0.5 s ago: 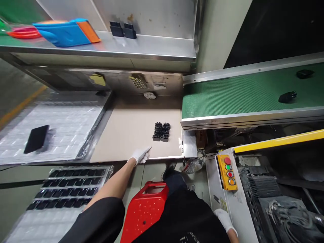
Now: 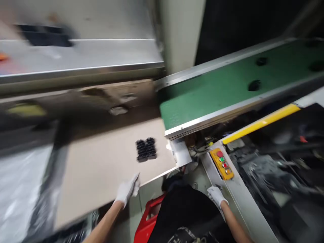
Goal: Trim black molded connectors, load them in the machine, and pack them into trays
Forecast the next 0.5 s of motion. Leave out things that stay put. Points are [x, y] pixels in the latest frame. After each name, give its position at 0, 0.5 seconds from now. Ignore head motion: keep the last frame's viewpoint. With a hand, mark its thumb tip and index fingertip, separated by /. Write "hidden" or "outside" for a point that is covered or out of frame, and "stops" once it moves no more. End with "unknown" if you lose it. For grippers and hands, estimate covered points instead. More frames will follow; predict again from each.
left hand: [138, 170]/[137, 187] [199, 173]/[193, 174]
right hand: [203, 187]/[204, 189] [212, 194]/[213, 199]

